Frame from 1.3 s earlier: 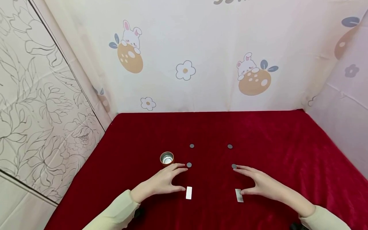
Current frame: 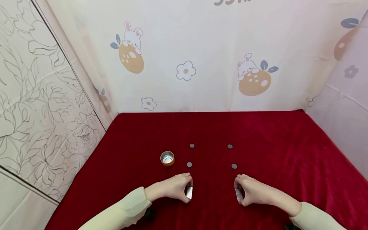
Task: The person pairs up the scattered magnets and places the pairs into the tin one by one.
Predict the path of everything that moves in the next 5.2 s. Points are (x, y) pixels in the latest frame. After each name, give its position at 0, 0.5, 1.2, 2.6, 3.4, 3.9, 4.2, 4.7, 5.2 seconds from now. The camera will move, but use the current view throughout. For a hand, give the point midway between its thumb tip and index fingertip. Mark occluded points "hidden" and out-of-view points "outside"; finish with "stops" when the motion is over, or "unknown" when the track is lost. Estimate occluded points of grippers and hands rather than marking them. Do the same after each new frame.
silver rectangular magnet: (190, 192) (193, 191) (199, 190) (207, 191) (204, 193) (198, 183) (193, 175) (183, 165) (179, 159)
silver rectangular magnet: (239, 194) (235, 192) (222, 191) (212, 191) (209, 191) (203, 182) (199, 175) (188, 165) (183, 159)
left hand: (196, 195) (199, 195) (205, 194) (211, 193) (201, 181) (185, 167) (177, 161) (172, 157) (173, 158)
right hand: (246, 197) (243, 196) (230, 194) (218, 193) (213, 189) (208, 178) (203, 171) (194, 161) (189, 156)

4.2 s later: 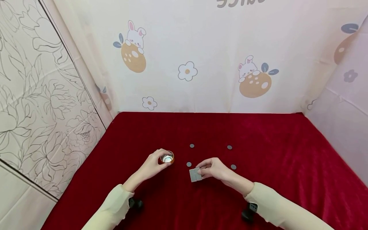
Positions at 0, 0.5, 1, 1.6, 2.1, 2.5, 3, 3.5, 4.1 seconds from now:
silver rectangular magnet: (193, 175) (183, 165) (179, 159) (173, 156) (168, 156) (167, 156) (166, 156) stops
silver rectangular magnet: (198, 174) (188, 164) (183, 159) (177, 155) (172, 155) (171, 155) (170, 156) stops
right hand: (203, 171) (194, 161) (189, 156) (183, 152) (178, 152) (177, 152) (177, 154) (177, 154) (185, 156)

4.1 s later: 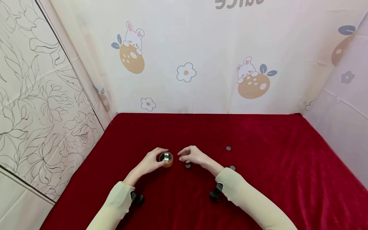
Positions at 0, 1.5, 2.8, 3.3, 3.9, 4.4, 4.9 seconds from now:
dark gray round magnet: (188, 166) (188, 166) (188, 165) (191, 165) (196, 166) (200, 167) (202, 167)
dark gray round magnet: (232, 167) (232, 167) (232, 168) (230, 167) (222, 167) (215, 166) (211, 166)
left hand: (174, 157) (194, 163) (195, 168) (197, 168) (203, 169) (207, 169) (209, 170)
right hand: (184, 158) (225, 161) (238, 170) (236, 170) (228, 169) (221, 168) (217, 168)

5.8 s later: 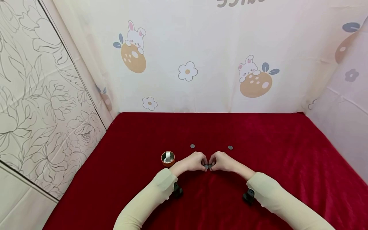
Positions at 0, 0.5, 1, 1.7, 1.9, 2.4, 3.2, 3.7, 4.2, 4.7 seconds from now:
dark gray round magnet: (206, 166) (205, 167) (205, 167) (205, 167) (202, 166) (193, 161) (182, 159) (173, 157) (169, 156) (168, 160)
dark gray round magnet: (210, 166) (210, 167) (210, 167) (208, 165) (205, 165) (196, 161) (185, 158) (177, 157) hidden hidden
left hand: (213, 169) (208, 163) (193, 158) (177, 157) (175, 156) (171, 156) stops
right hand: (216, 168) (214, 167) (211, 169) (210, 169) (207, 168) (198, 164) (186, 161) (178, 159) (173, 158) (172, 158)

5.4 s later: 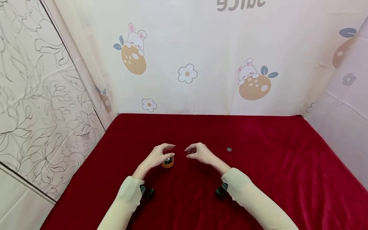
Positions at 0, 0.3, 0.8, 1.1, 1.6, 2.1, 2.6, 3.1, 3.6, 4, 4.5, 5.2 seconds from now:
dark gray round magnet: (192, 148) (192, 148) (192, 148) (192, 148) (192, 148) (193, 149) (199, 150) (203, 151) stops
dark gray round magnet: (229, 149) (229, 149) (229, 150) (229, 150) (229, 150) (225, 151) (214, 151) (207, 151) (206, 151) stops
left hand: (180, 151) (188, 149) (196, 147) (197, 147) (199, 149) (200, 149) (205, 151) (209, 152) (209, 153) (208, 151) (202, 151) (188, 152)
right hand: (191, 154) (203, 151) (221, 146) (230, 146) (234, 150) (230, 151) (218, 152) (212, 152) (212, 152) (210, 152) stops

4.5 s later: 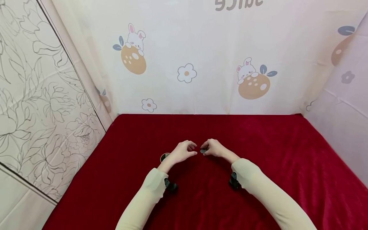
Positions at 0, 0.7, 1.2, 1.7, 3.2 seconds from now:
dark gray round magnet: (202, 151) (202, 152) (197, 152) (188, 152) (167, 162)
dark gray round magnet: (205, 150) (204, 151) (199, 151) (190, 152) (169, 161)
left hand: (202, 150) (188, 152) (178, 155) (173, 158) (171, 160)
right hand: (208, 152) (208, 153) (202, 153) (194, 154) (173, 159)

